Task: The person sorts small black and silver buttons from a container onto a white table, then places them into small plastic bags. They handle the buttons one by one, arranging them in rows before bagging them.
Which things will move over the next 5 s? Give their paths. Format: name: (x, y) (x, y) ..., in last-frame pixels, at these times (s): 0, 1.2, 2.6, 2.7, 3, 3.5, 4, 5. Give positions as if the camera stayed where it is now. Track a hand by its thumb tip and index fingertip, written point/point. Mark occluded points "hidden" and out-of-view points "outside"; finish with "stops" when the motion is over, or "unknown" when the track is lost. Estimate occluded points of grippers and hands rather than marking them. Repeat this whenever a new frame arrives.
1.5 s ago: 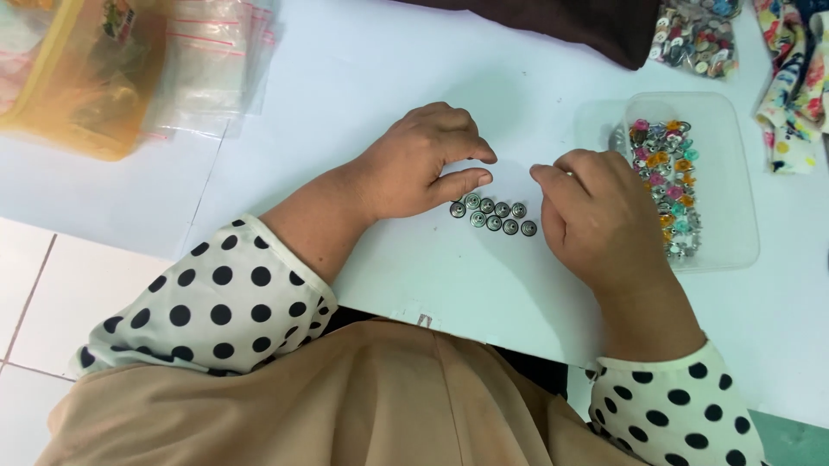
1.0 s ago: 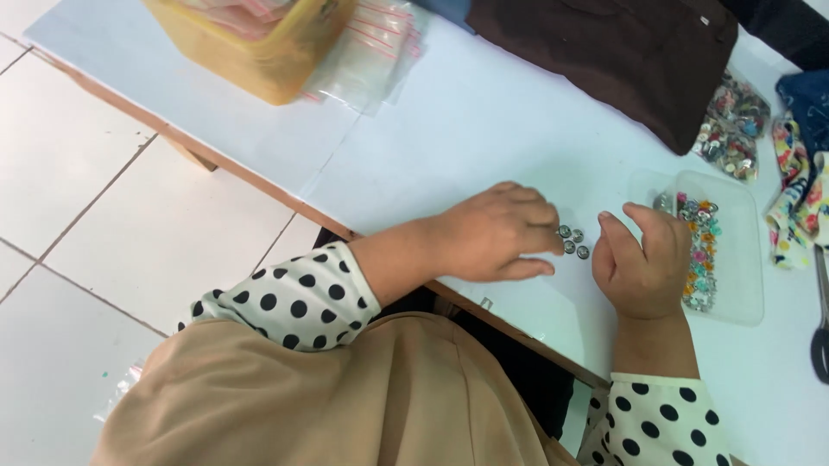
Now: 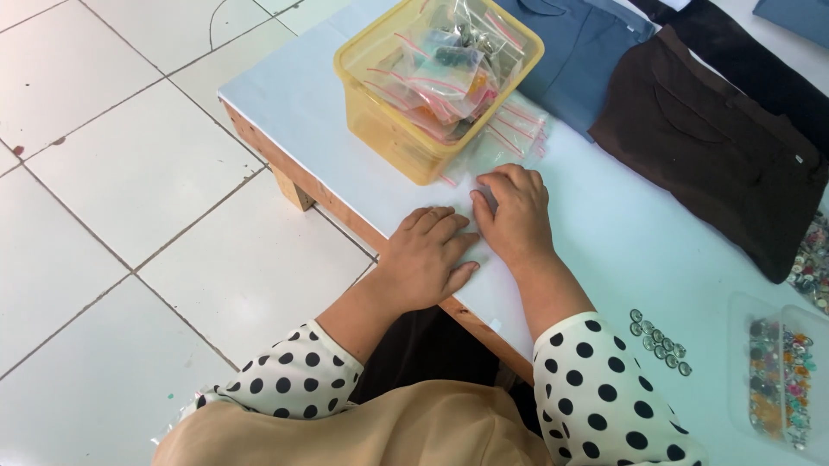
small clear zip bag with red seal: hidden (739, 249) (700, 293) (708, 287) (705, 290) (689, 301) (689, 308) (680, 321)
black and silver button: (679, 351) (679, 351) (679, 351) (679, 351) (679, 351) (679, 351) (679, 351) (736, 331)
left hand: (477, 263)/(475, 233) (766, 296)/(793, 238) (690, 314)/(742, 275) (715, 313)/(738, 273) (703, 318)/(731, 276) (682, 328)/(715, 292) (684, 336)/(715, 299) (672, 347)/(707, 312)
right hand: (477, 193)/(482, 179) (714, 329)/(731, 317) (703, 315)/(779, 296) (728, 325)/(760, 305) (687, 382)/(681, 367) (700, 360)/(691, 363) (737, 332)/(737, 327) (747, 336)/(745, 340)

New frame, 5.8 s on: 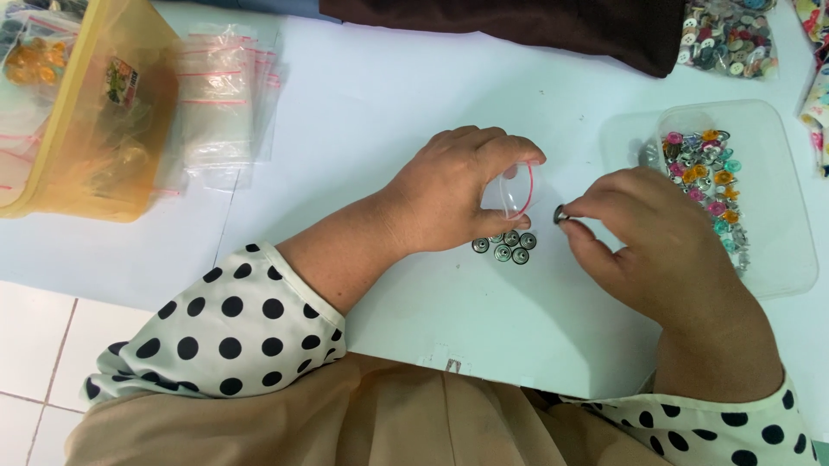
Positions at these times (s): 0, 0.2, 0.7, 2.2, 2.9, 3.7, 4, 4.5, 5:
small clear zip bag with red seal: (513, 189) (525, 217) (508, 169) (505, 178) (493, 151) (520, 220) (477, 123) (497, 165) (520, 213)
black and silver button: (512, 238) (512, 238) (512, 238) (512, 238) (512, 238) (551, 211) hidden hidden hidden
left hand: (523, 228)/(534, 167) (530, 249)/(549, 191) (521, 209)/(527, 143) (517, 213)/(525, 154) (517, 192)/(519, 123) (522, 248)/(544, 196) (509, 166)/(504, 97) (511, 202)/(518, 140) (527, 240)/(543, 186)
right hand: (571, 226)/(572, 220) (577, 215)/(582, 212) (537, 242)/(529, 236) (534, 251)/(536, 255) (524, 239)/(519, 226) (573, 209)/(571, 207) (531, 237)/(531, 230) (509, 248)/(511, 253) (569, 225)/(575, 206)

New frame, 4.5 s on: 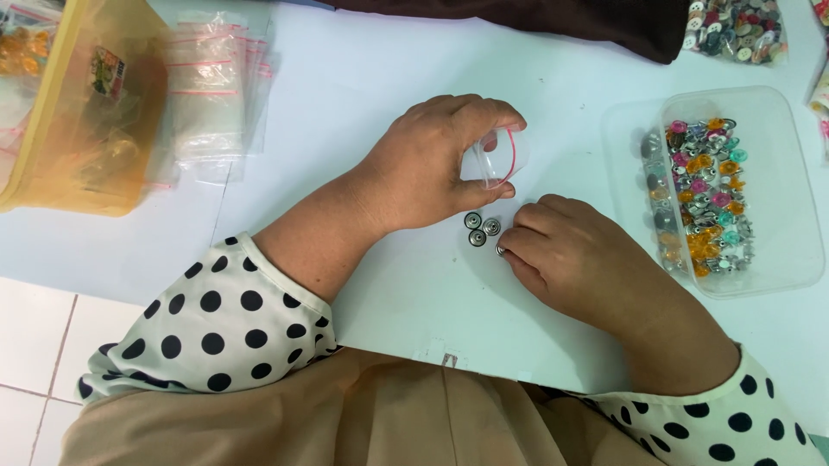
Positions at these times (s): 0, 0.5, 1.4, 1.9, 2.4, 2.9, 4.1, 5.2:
small clear zip bag with red seal: (492, 157) (516, 206) (500, 166) (477, 115) (489, 119) (504, 144) (495, 127) (470, 159)
black and silver button: (491, 227) (505, 224) (533, 217) hidden hidden hidden hidden hidden
black and silver button: (477, 237) (477, 237) (477, 237) (477, 237) (501, 202) (535, 151) hidden hidden
black and silver button: (473, 220) (473, 220) (473, 220) (473, 220) (473, 220) (473, 220) (517, 190) hidden
left hand: (508, 195)/(513, 131) (524, 234)/(540, 179) (515, 202)/(521, 142) (509, 158)/(503, 95) (507, 155)/(501, 93) (513, 174)/(519, 107) (504, 161)/(508, 96) (475, 117)/(535, 93)
right hand: (506, 242)/(507, 247) (566, 219)/(572, 199) (544, 214)/(544, 213) (549, 204)/(546, 198) (490, 240)/(486, 243) (540, 146)/(538, 147) (530, 195)/(503, 205) (541, 165)/(550, 123)

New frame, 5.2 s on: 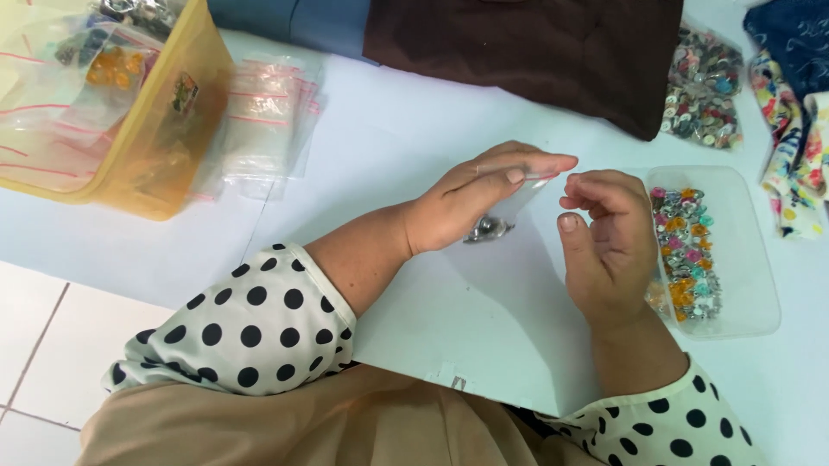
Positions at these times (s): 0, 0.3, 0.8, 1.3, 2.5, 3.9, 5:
small clear zip bag with red seal: (508, 207) (500, 195) (547, 163) (540, 166) (552, 184) (569, 149) (540, 177)
left hand: (517, 174)/(565, 160) (502, 161)/(558, 151) (533, 212)/(537, 192) (533, 205)/(535, 194) (533, 210)/(548, 182) (534, 190)/(533, 160) (530, 206)/(539, 180)
right hand: (566, 217)/(576, 185) (501, 248)/(516, 195) (530, 213)/(545, 194) (540, 207)/(554, 177) (551, 201)/(562, 183) (557, 195)/(579, 174) (545, 203)/(571, 173)

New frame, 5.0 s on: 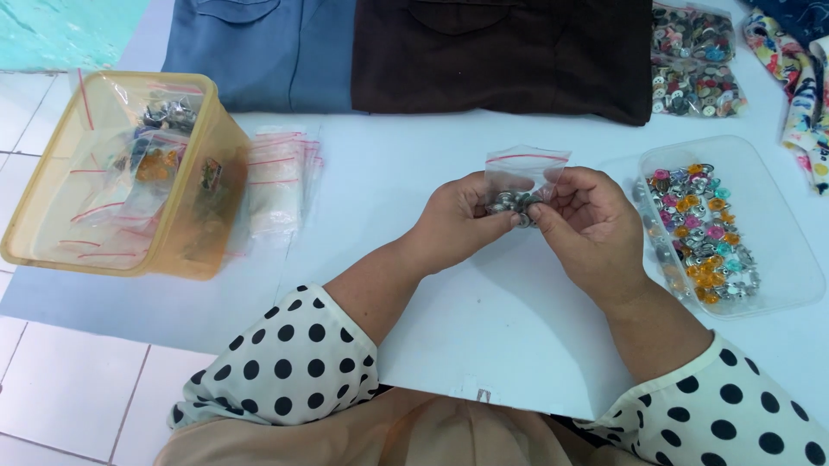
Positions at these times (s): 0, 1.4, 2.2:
left hand: (520, 214)/(525, 188) (518, 210)/(517, 188) (502, 198)/(518, 193)
right hand: (533, 209)/(551, 176) (528, 217)/(545, 173) (543, 196)/(551, 179)

